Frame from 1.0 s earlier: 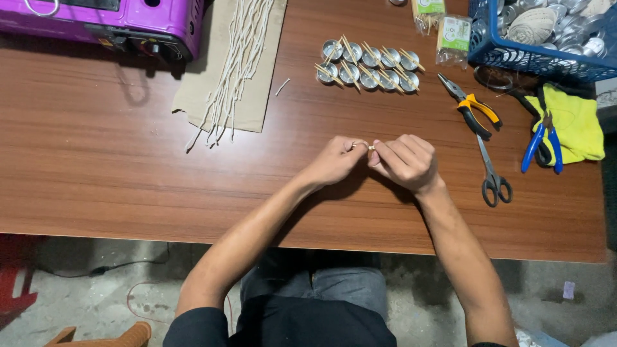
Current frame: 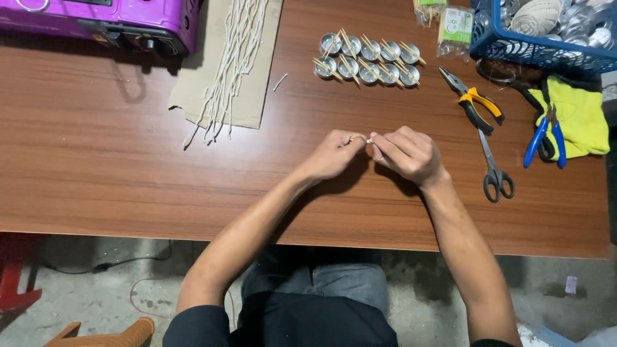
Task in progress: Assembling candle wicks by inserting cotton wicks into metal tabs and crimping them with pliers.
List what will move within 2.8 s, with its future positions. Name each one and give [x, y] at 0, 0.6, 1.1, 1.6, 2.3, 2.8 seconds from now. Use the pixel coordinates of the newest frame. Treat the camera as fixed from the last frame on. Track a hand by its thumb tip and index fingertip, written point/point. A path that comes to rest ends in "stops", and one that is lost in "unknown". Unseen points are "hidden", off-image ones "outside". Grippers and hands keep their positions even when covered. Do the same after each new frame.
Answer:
left hand: [363, 143]/[350, 154] [366, 146]/[353, 158] [369, 146]/[355, 159] [365, 145]/[352, 155] [366, 141]/[363, 157] [369, 144]/[364, 160]

